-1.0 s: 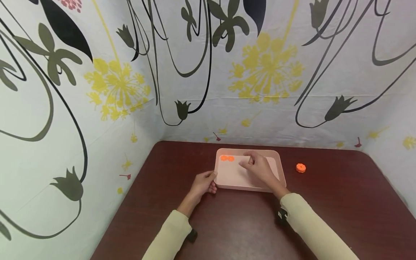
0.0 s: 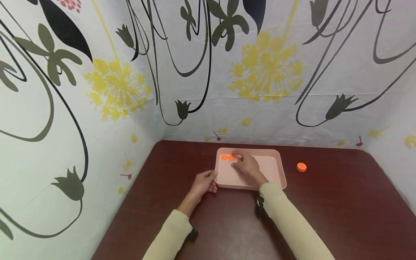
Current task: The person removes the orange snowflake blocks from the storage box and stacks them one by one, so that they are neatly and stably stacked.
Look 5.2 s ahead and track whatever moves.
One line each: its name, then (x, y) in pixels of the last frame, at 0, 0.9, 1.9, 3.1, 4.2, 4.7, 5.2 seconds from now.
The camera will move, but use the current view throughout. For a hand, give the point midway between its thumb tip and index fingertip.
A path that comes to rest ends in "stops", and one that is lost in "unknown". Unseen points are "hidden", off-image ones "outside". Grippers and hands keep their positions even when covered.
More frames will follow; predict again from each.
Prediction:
orange snowflake block: (231, 157) (232, 159) (233, 162) (250, 166) (290, 167) (301, 165) (301, 165)
right hand: (236, 159) (235, 159) (236, 162) (252, 167) (294, 169) (306, 166) (306, 165)

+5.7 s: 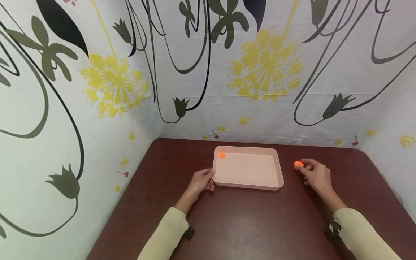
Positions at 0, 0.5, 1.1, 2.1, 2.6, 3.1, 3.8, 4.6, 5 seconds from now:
right hand: (302, 163) (285, 157) (258, 157) (228, 156) (227, 157) (226, 156) (226, 156) (226, 156) (229, 159)

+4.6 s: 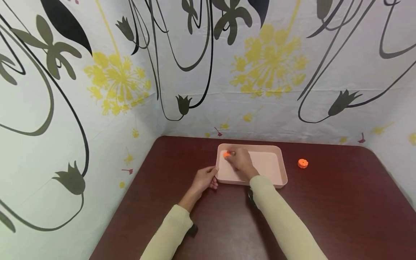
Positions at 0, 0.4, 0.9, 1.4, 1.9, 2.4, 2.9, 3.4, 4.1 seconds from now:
orange snowflake block: (227, 155) (229, 156) (232, 152) (243, 154) (260, 159) (284, 157) (297, 161) (303, 161) (303, 161)
right hand: (230, 154) (232, 156) (235, 154) (246, 155) (263, 160) (288, 159) (302, 163) (308, 162) (308, 162)

